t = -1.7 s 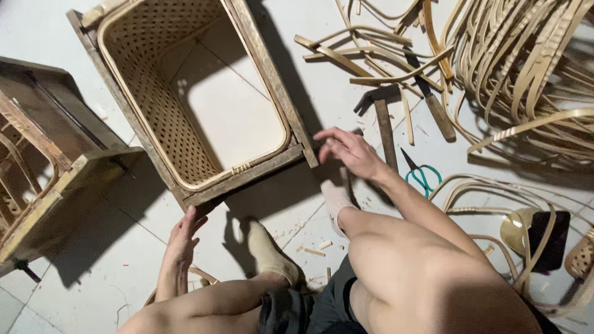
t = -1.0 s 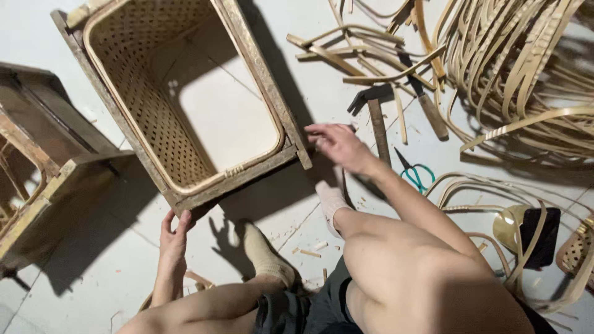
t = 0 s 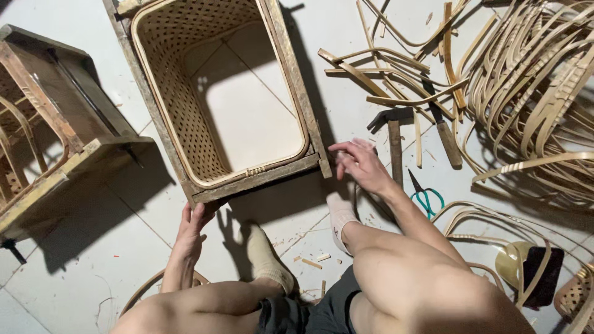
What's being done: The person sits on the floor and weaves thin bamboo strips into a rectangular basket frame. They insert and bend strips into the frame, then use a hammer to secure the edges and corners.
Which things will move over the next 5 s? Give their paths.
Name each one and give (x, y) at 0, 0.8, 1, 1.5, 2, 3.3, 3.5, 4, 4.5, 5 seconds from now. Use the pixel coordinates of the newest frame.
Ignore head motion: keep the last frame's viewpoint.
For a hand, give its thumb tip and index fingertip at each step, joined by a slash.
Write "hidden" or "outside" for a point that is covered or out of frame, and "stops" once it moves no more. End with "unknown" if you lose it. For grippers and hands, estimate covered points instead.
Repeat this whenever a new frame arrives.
metal socket crank wrench: (360, 158) (367, 180) (384, 156) (381, 131) stops
left hand: (200, 207)/(195, 199) (195, 210)/(186, 202) (196, 209)/(183, 206) (198, 209)/(182, 205) (198, 208)/(192, 205) (216, 209)/(196, 183) (217, 207)/(196, 180) (241, 200)/(195, 161) (290, 174)/(285, 154) (246, 180)/(241, 154)
right hand: (339, 155)/(331, 147) (341, 169)/(335, 154) (374, 161)/(368, 147) (345, 154)/(334, 149) (346, 149)/(333, 144) (326, 171)/(334, 134) (328, 169)/(335, 130) (325, 172)/(334, 131) (326, 171)/(333, 133) (338, 179)/(338, 143)

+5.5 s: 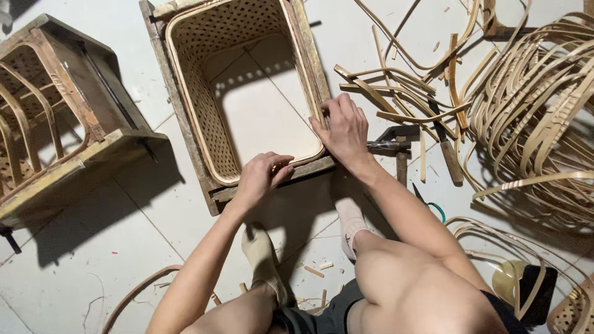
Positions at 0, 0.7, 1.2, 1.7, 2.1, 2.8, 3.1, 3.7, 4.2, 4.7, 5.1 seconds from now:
woven bamboo basket: (244, 89) (244, 90) (245, 93) (243, 90) (251, 91) (252, 81) (250, 81) (254, 79) (261, 78) stops
wooden box mold with loose end board: (241, 98) (243, 98) (245, 102) (245, 100) (244, 97) (244, 97) (244, 97) (244, 97) (247, 92) (250, 92) (250, 88)
wooden-handled knife: (445, 141) (445, 141) (445, 141) (444, 135) (448, 176) (286, 164) (303, 149) (416, 135) (406, 175) stops
left hand: (292, 169)/(292, 159) (250, 181)/(250, 171) (220, 191)/(227, 176) (222, 191)/(228, 178) (232, 176)/(237, 169) (239, 169)/(243, 163) (243, 170)/(239, 167) (273, 164)/(275, 152) (215, 105)/(197, 100) (209, 94)/(202, 93) (195, 50)/(178, 47)
right hand: (316, 121)/(326, 109) (318, 139)/(317, 125) (412, 152)/(413, 142) (444, 154)/(454, 131) (438, 184)/(444, 193) (290, 155)/(285, 154) (283, 156)/(282, 143) (409, 132)/(411, 123) (362, 158)/(359, 134) (364, 164)/(358, 143) (366, 168)/(359, 143)

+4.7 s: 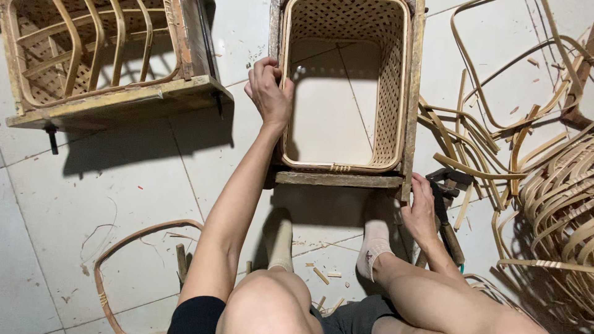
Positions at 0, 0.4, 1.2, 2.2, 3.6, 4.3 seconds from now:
woven bamboo basket: (345, 83) (343, 84) (335, 87) stops
wooden box mold with loose end board: (343, 95) (344, 89) (343, 89) (349, 93) (356, 92) (363, 104)
left hand: (287, 78)/(282, 75) (293, 33)/(279, 24) (351, 183)/(352, 171) (341, 180)/(342, 164) (329, 171)/(332, 158) (270, 139)/(269, 96)
right hand: (405, 198)/(407, 176) (405, 202)/(408, 177) (381, 205)/(393, 180) (381, 209)/(405, 179) (374, 207)/(396, 184) (385, 145)/(406, 107)

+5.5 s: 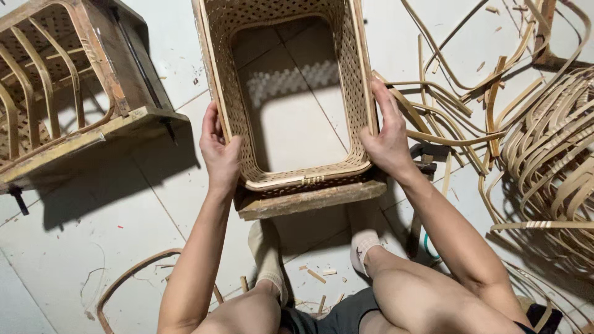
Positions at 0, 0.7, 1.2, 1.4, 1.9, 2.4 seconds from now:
woven bamboo basket: (290, 83) (296, 83) (299, 78) (298, 74) (294, 67) (298, 64)
wooden box mold with loose end board: (295, 109) (298, 115) (298, 107) (299, 104) (296, 97) (296, 97)
left hand: (236, 137)/(212, 98) (236, 123)/(217, 83) (238, 119)/(222, 79) (238, 119)/(223, 79) (235, 117)/(212, 73) (294, 82)/(283, 1)
right hand: (369, 128)/(372, 79) (332, 206)/(312, 195) (338, 199)/(320, 187) (336, 193)/(315, 182) (369, 102)/(375, 79) (430, 101)/(440, 39)

